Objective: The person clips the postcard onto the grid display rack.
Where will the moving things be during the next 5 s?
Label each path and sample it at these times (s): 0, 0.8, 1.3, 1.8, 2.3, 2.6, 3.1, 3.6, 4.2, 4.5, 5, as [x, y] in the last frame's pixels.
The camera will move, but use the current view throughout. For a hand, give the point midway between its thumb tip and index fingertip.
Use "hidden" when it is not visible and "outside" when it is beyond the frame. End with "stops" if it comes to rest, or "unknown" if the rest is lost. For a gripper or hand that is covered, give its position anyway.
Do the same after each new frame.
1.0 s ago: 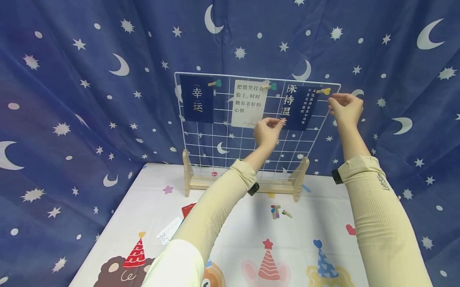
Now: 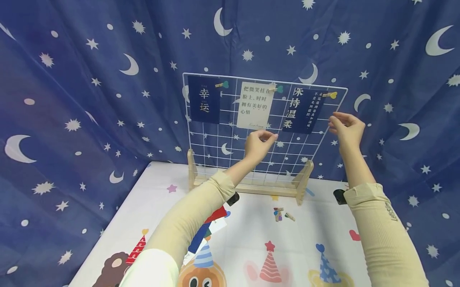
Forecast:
red postcard with gold script: [216, 214] [216, 214] [216, 214] [216, 214] [216, 214] [216, 214] [216, 214] [216, 214] [212, 206] stops
left hand: [275, 136] [256, 149] [244, 161] [235, 171] [228, 178] [226, 185] [221, 196] [217, 197] [215, 206] stops
right hand: [332, 114] [324, 134] [305, 158] [295, 176] [287, 187] [284, 194] [286, 207] [285, 211] [284, 214] stops

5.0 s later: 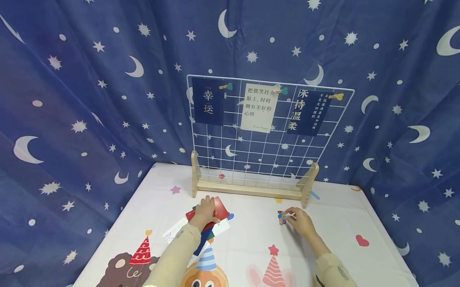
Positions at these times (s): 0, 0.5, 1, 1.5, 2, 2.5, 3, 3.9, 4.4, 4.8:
red postcard with gold script: [214, 211] [216, 212] [211, 225] [204, 232] [204, 238] [200, 234] [203, 230] [204, 226] [206, 220] [206, 214]
wooden clip with red heart: [282, 212] [282, 212] [282, 212] [282, 212] [283, 211] [282, 210] [284, 210] [286, 209] [290, 210] [291, 209]
left hand: [215, 210] [216, 208] [214, 209] [214, 219] [212, 222] [205, 216] [205, 214] [203, 213] [202, 208] [199, 201]

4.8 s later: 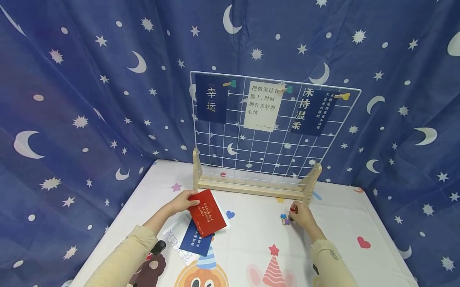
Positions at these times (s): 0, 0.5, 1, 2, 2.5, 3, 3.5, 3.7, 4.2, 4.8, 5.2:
red postcard with gold script: [207, 213] [210, 213] [213, 206] [212, 184] [215, 176] [213, 170] [213, 163] [215, 160] [215, 155] [215, 147] [217, 147]
wooden clip with red heart: [293, 210] [291, 206] [285, 200] [281, 194] [275, 190] [271, 184] [265, 175] [263, 173] [255, 167] [251, 154] [248, 148]
left hand: [200, 200] [203, 201] [202, 195] [198, 181] [201, 173] [199, 168] [199, 162] [201, 159] [202, 154] [203, 145] [204, 145]
right hand: [291, 212] [286, 207] [282, 201] [276, 195] [274, 191] [268, 185] [264, 177] [263, 175] [257, 167] [252, 153] [250, 147]

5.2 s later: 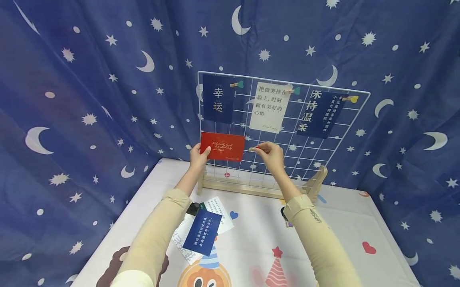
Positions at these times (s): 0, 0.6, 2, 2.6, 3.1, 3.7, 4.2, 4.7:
wooden clip with red heart: [254, 149] [249, 140] [248, 135] stops
left hand: [209, 145] [211, 142] [210, 137] [212, 137] [206, 138] [206, 137] [204, 142] [203, 158]
right hand: [256, 148] [252, 141] [250, 133] [249, 133] [252, 135] [254, 140] [255, 150] [268, 167]

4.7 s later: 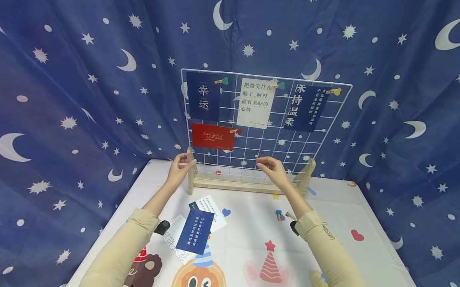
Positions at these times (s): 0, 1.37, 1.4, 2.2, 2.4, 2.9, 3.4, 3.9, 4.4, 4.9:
left hand: [191, 157] [185, 204] [185, 205] [186, 219] [188, 221] [191, 223] [193, 227] [194, 226] [197, 224] [197, 223]
right hand: [257, 163] [290, 196] [291, 197] [296, 204] [295, 206] [291, 207] [289, 206] [293, 208] [294, 210] [290, 212]

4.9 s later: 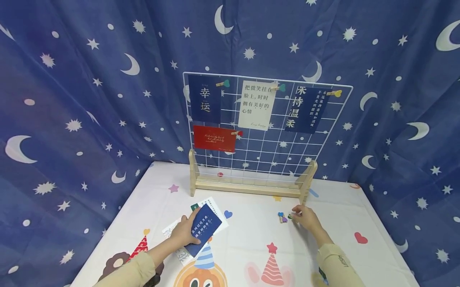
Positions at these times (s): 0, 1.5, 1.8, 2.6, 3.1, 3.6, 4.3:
blue postcard with two lines of white text: [203, 230] [214, 223] [215, 210] [226, 195] [229, 187] [235, 181] [239, 180]
left hand: [199, 225] [206, 226] [205, 210] [211, 192] [216, 183] [220, 178] [224, 176]

